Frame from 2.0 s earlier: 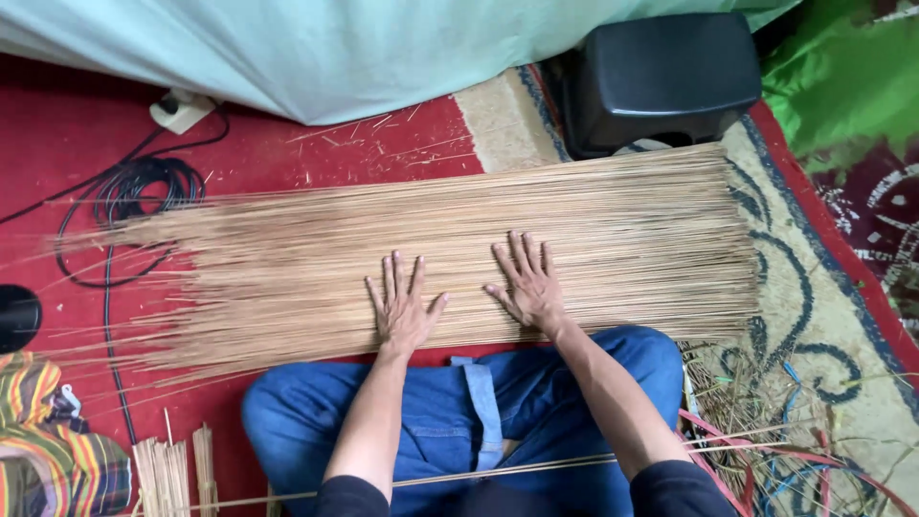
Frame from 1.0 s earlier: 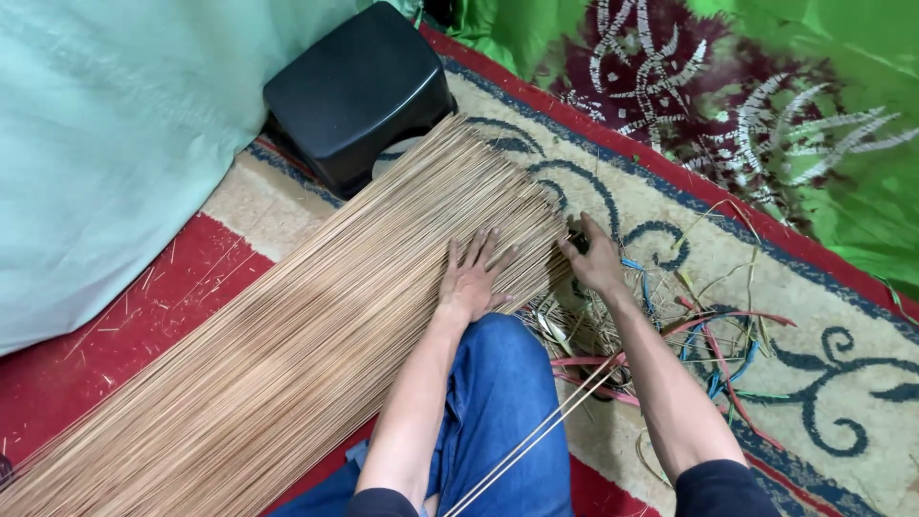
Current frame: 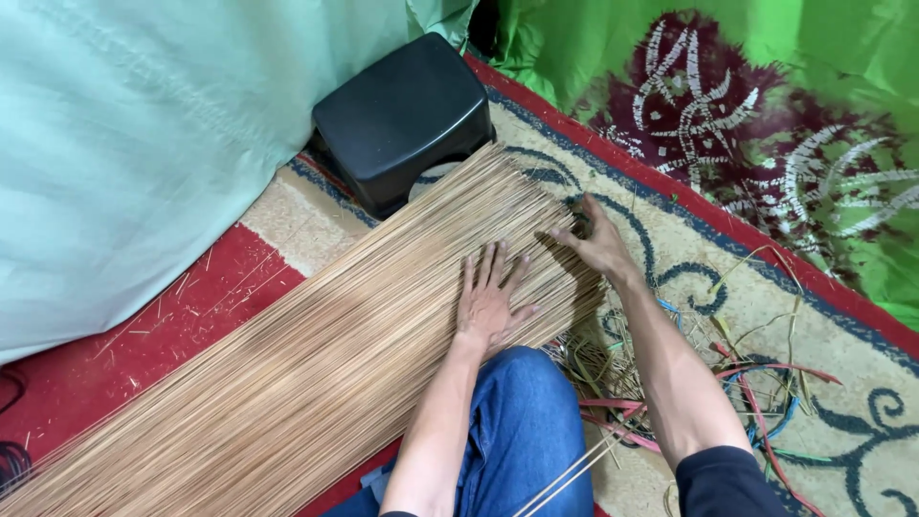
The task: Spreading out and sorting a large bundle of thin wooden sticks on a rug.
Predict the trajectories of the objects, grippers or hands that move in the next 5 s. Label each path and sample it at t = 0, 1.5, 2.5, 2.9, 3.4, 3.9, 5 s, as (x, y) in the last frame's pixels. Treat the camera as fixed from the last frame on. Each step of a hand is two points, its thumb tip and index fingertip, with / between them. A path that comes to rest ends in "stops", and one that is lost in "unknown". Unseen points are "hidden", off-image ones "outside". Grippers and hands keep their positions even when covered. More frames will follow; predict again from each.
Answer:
large spread of thin wooden sticks: (330, 359) (322, 378) (317, 379) (308, 385) (310, 384) (323, 374) (325, 382)
left hand: (541, 307)/(527, 256) (316, 421)/(277, 400) (311, 438)/(278, 414) (313, 431)/(272, 403) (315, 439)/(275, 412) (314, 421)/(271, 397) outside
right hand: (547, 230)/(582, 195) (333, 405)/(330, 356) (345, 418)/(355, 356) (336, 411)/(345, 348) (342, 419)/(349, 357) (368, 388)/(365, 339) (405, 469)/(407, 464)

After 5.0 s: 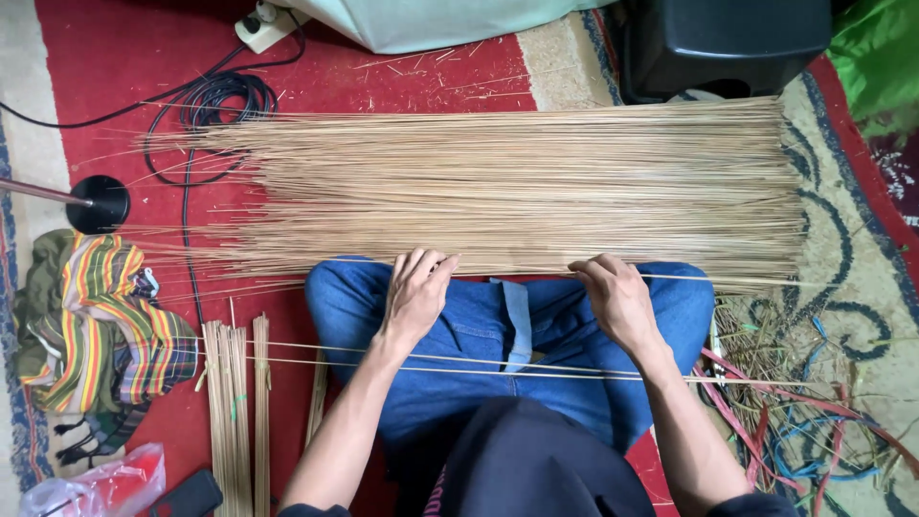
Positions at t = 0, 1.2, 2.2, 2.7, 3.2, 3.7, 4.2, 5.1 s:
single thin wooden stick: hidden hidden hidden hidden (525, 201) (515, 268) (507, 343) (507, 358)
left hand: (452, 268)/(460, 260) (450, 366)/(448, 363) (481, 230)/(478, 207) (483, 228)/(483, 203) (473, 209)/(479, 203) (445, 268)/(457, 264) (441, 347)/(451, 343) (450, 353)/(444, 343)
right hand: (575, 274)/(574, 275) (558, 383)/(555, 370) (575, 221)/(568, 201) (576, 211)/(574, 208) (580, 206)/(580, 205) (580, 267)/(575, 265) (578, 350)/(568, 345) (559, 357)/(558, 350)

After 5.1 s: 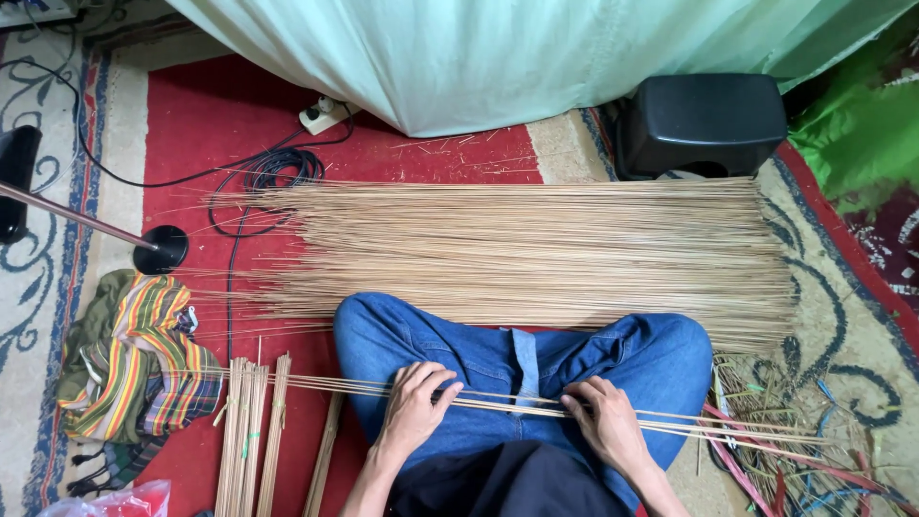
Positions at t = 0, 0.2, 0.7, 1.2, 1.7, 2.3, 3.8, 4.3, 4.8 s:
left hand: (460, 386)/(455, 377) (471, 343)/(467, 333) (484, 278)/(482, 265) (479, 278)/(479, 271) (478, 271)/(478, 271) (464, 275)/(468, 274) (464, 391)/(462, 386) (539, 363)/(553, 360) unknown
right hand: (564, 398)/(564, 393) (570, 352)/(570, 349) (582, 277)/(580, 269) (578, 278)/(577, 277) (578, 276)/(579, 273) (591, 297)/(585, 295) (564, 417)/(569, 410) (546, 350)/(547, 348) (550, 278)/(553, 278)

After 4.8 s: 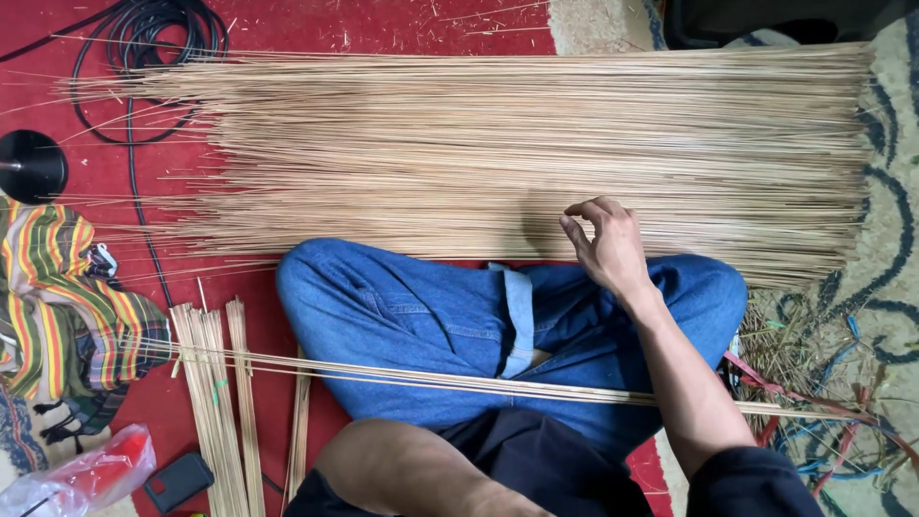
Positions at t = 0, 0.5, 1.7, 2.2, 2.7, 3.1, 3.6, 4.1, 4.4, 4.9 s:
single thin wooden stick: hidden hidden (530, 179) (520, 306) (513, 388) hidden hidden hidden hidden hidden
right hand: (563, 220)/(566, 219) (572, 186)/(575, 181) (598, 187)/(601, 185) (608, 315)/(599, 309) (600, 391)/(590, 381) (588, 394)/(583, 380) (589, 248)/(589, 238) (599, 204)/(598, 198) (602, 201)/(602, 199) (614, 209)/(618, 207)

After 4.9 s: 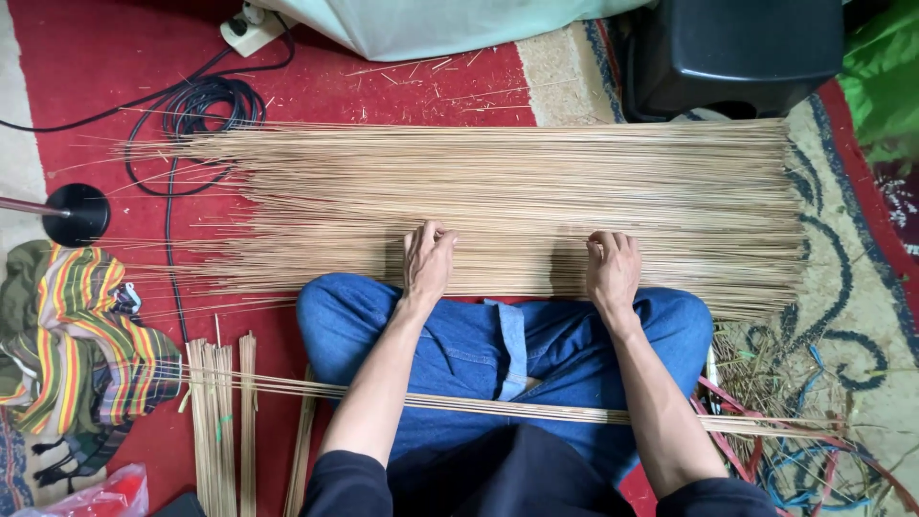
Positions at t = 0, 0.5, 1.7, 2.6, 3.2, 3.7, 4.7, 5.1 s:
small bunch of thin wooden sticks: (503, 408) (503, 408) (493, 386) (494, 356) stops
single thin wooden stick: (517, 237) (510, 345) hidden hidden hidden hidden hidden hidden
left hand: (454, 241)/(457, 238) (414, 347)/(428, 344) (426, 395)/(427, 389) (440, 357)/(434, 356) stops
right hand: (588, 242)/(591, 240) (604, 342)/(590, 338) (557, 395)/(563, 389) (551, 360)/(553, 359) stops

